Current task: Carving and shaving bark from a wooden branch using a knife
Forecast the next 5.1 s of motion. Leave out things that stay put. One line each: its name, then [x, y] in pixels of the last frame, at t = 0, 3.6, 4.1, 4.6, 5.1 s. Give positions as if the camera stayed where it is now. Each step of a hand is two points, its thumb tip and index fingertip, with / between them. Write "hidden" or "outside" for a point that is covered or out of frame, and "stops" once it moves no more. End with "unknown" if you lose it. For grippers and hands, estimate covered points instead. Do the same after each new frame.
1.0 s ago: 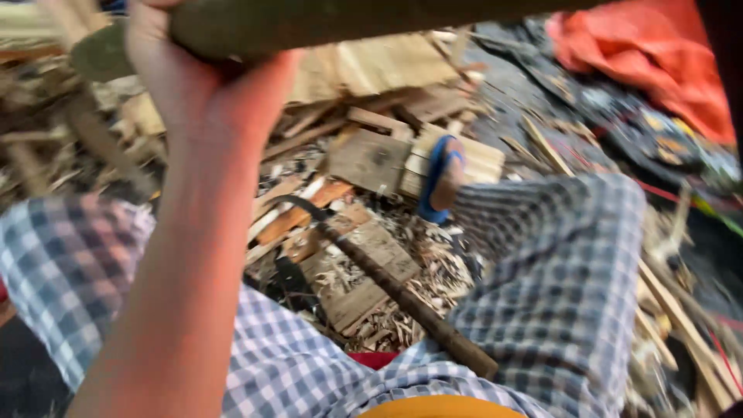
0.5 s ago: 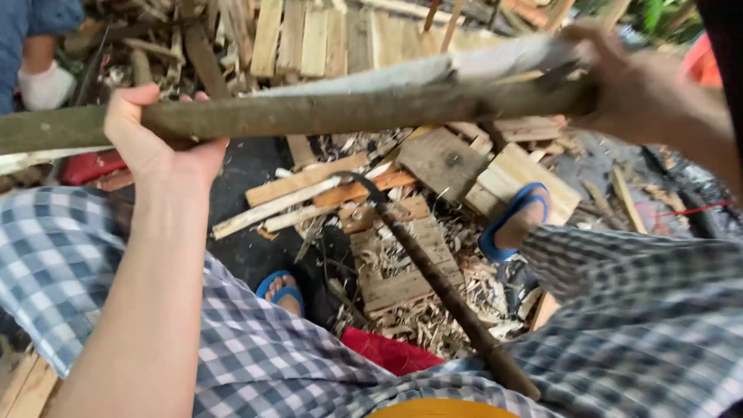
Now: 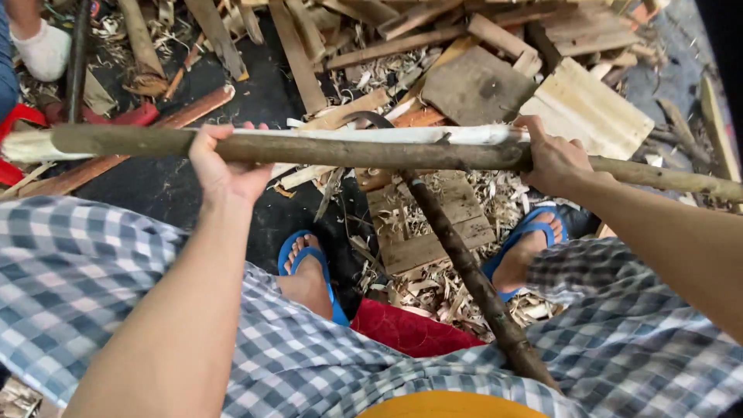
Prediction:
long bark-covered branch: [395, 156] [410, 159] [416, 167] [402, 172] [399, 176]
peeled white stick: [290, 135] [328, 134] [316, 138] stops
left hand: [229, 128]/[229, 130] [231, 106]/[244, 115] [263, 118]/[268, 123] [262, 128]/[279, 115] [263, 141]/[261, 116]

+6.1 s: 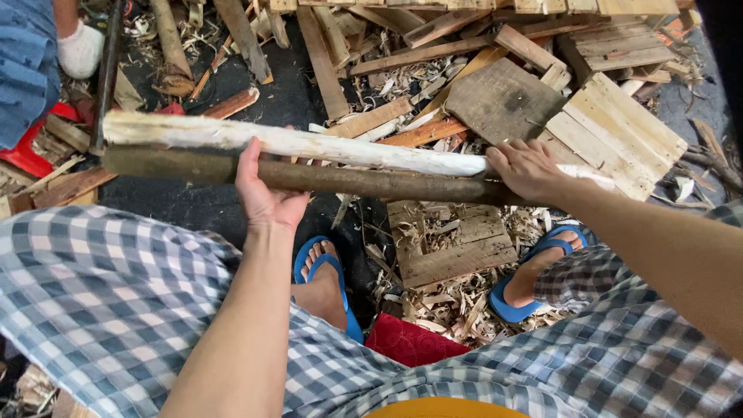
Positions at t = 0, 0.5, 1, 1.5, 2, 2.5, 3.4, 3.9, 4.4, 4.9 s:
long bark-covered branch: [406, 186] [406, 188] [409, 199] [417, 189] [410, 190] [393, 195] [379, 184] [373, 187] [373, 192] [370, 196]
peeled white stick: [354, 151] [349, 156] [351, 176] [341, 160] [351, 165] [328, 170] [291, 179] [286, 179] [284, 188] [281, 192]
left hand: [250, 135]/[265, 133] [252, 134]/[268, 143] [252, 151]/[271, 169] [244, 131]/[261, 152] [225, 150]/[244, 147] [190, 154]/[212, 159] [162, 188]/[180, 189] [161, 187]/[178, 186] [169, 196]/[183, 209] [170, 200]/[186, 213]
right hand: [483, 151]/[491, 167] [482, 156]/[492, 169] [476, 190]/[483, 176] [548, 205]/[537, 222] [587, 182]/[563, 186] [534, 169]/[530, 186] [485, 151]/[471, 176] [452, 191]/[465, 156] [463, 218]/[452, 158] [454, 223]/[452, 161]

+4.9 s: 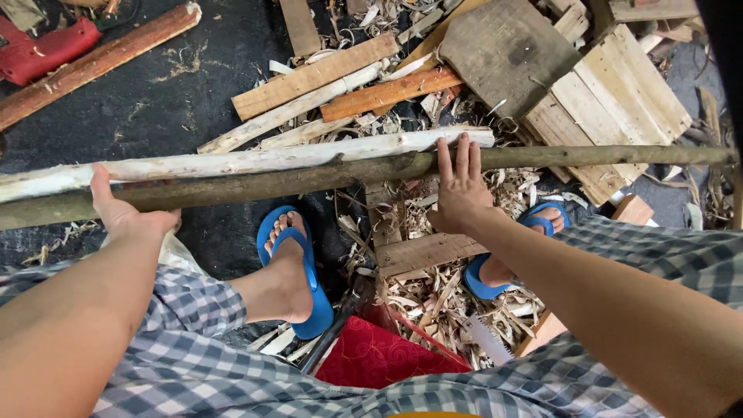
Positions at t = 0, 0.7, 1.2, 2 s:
long bark-covered branch: [348, 173] [348, 174] [351, 171] [403, 170]
peeled white stick: [241, 163] [241, 164] [259, 166] [269, 170]
left hand: [99, 165]/[126, 177] [103, 171]/[123, 188] [119, 178]/[139, 189] [397, 171]/[382, 115]

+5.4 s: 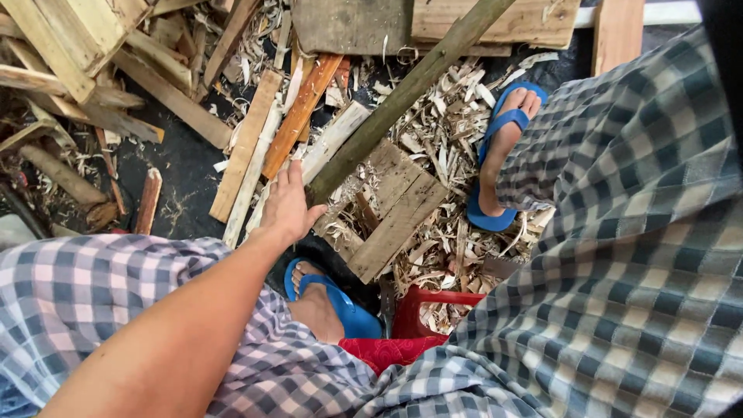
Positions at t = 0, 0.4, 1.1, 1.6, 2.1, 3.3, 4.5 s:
long bark-covered branch: [339, 168] [339, 166] [354, 163] [359, 162] [355, 154] [354, 163] [354, 163]
peeled white stick: [279, 200] [276, 200] [300, 191] stops
curved knife with long wooden handle: hidden hidden hidden [549, 250] [521, 236] [577, 189] [474, 214]
left hand: [324, 208]/[294, 164] [323, 208]/[293, 163] [337, 205]/[306, 161] [340, 205]/[310, 153] [337, 198]/[305, 151] [336, 207]/[307, 161] [338, 209]/[306, 163]
right hand: [384, 43]/[385, 59] [389, 124]/[388, 131] unknown

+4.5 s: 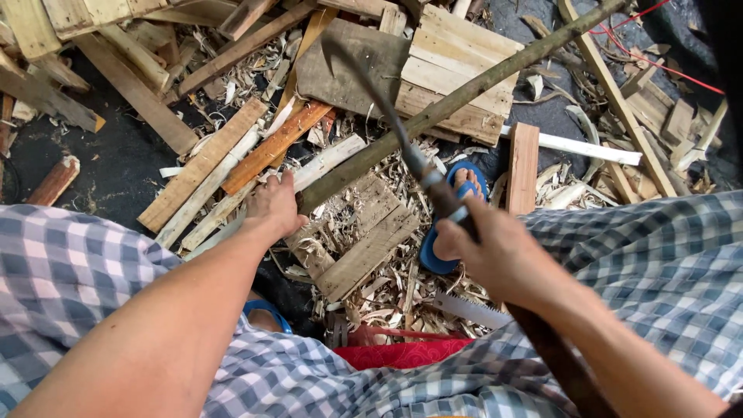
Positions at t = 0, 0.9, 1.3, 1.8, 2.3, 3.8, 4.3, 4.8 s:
long bark-covered branch: [327, 186] [329, 191] [326, 191] [326, 187] [331, 189] [358, 190] stops
curved knife with long wooden handle: [450, 209] [443, 238] [456, 190] [463, 181] [457, 224] hidden hidden hidden
right hand: [438, 235]/[448, 223] [436, 249]/[450, 237] [446, 227]/[460, 212] [454, 212]/[462, 217] [455, 241]/[460, 229] [660, 326]/[656, 329] unknown

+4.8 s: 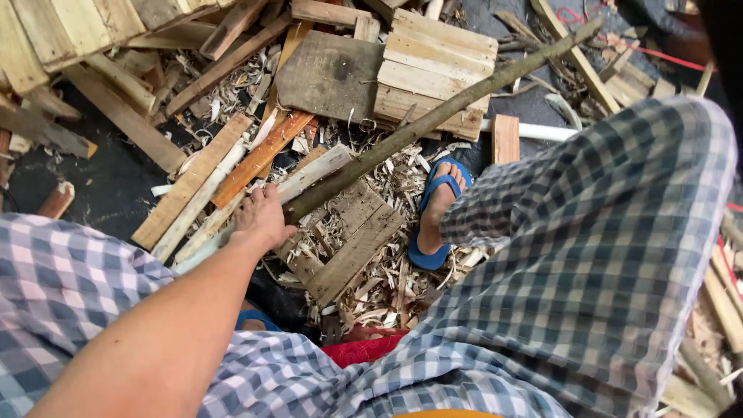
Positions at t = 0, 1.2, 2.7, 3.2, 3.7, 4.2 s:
long bark-covered branch: [316, 195] [235, 251] stops
peeled white stick: [258, 212] [249, 211] outside outside hidden hidden
left hand: [296, 230]/[266, 189] [271, 214]/[268, 184] outside outside unknown

